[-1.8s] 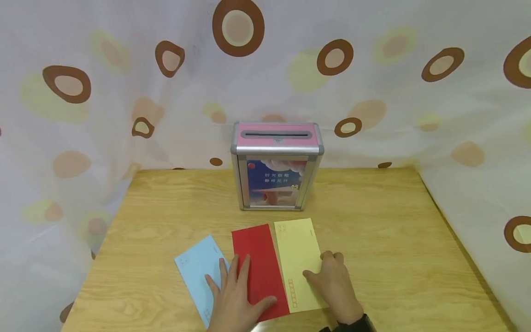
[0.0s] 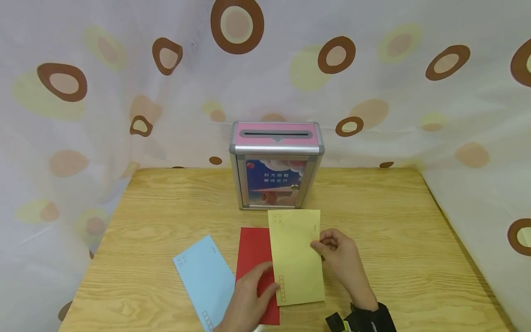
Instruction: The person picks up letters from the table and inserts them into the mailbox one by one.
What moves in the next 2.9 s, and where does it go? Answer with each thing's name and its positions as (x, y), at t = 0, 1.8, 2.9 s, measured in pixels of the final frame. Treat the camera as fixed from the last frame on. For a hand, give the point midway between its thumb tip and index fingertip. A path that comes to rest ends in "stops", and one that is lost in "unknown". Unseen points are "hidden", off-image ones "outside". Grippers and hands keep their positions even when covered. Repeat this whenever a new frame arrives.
yellow envelope: (296, 256) (286, 224) (294, 139)
left hand: (284, 269) (272, 241) (265, 140)
right hand: (318, 239) (315, 199) (359, 138)

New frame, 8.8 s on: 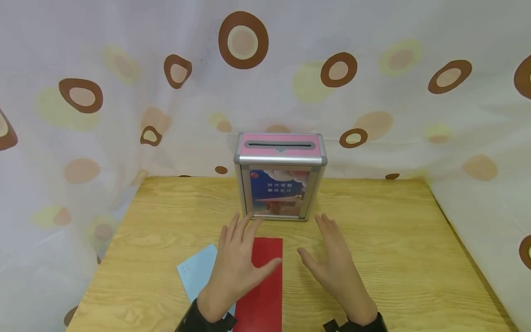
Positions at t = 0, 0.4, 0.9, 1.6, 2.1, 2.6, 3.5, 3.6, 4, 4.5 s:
red envelope: (263, 286) (263, 286) (263, 286) (268, 286) (269, 285) (270, 285) (281, 268) (283, 265) (280, 257) (273, 232)
left hand: (277, 236) (269, 263) (270, 282) (275, 292) (276, 293) (275, 289) (273, 279) (274, 282) (269, 276) (260, 240)
right hand: (313, 229) (307, 246) (295, 248) (288, 244) (290, 246) (293, 245) (310, 231) (312, 228) (309, 226) (312, 214)

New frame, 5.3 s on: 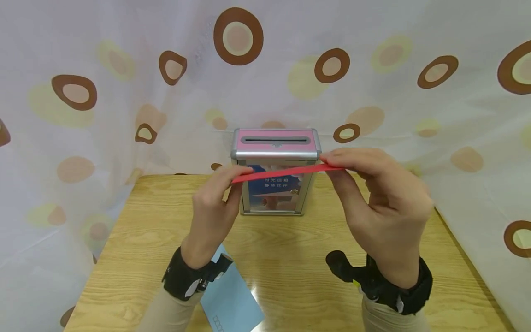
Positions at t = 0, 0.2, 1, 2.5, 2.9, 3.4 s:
red envelope: (284, 172) (288, 159) (282, 135) stops
left hand: (255, 174) (255, 159) (261, 133) (255, 122) (256, 126) (258, 132)
right hand: (336, 168) (348, 157) (329, 137) (319, 130) (319, 128) (314, 134)

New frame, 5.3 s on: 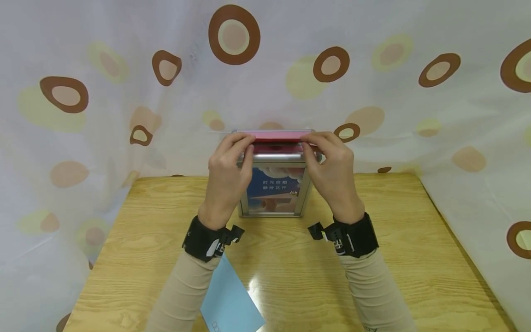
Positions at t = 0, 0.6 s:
left hand: (261, 142) (267, 157)

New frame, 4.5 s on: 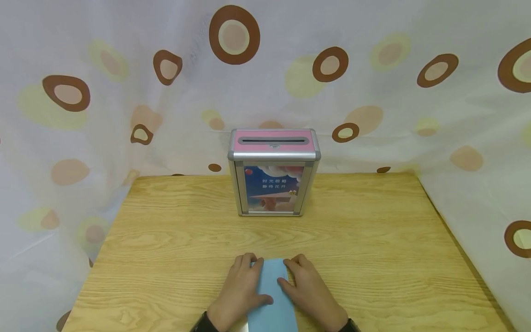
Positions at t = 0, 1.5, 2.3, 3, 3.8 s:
light blue envelope: (272, 301) (289, 270) (279, 220) (291, 163) (282, 141)
left hand: (274, 275) (277, 273) (267, 243) (265, 181) (258, 140)
right hand: (287, 264) (312, 227) (311, 194) (354, 145) unknown

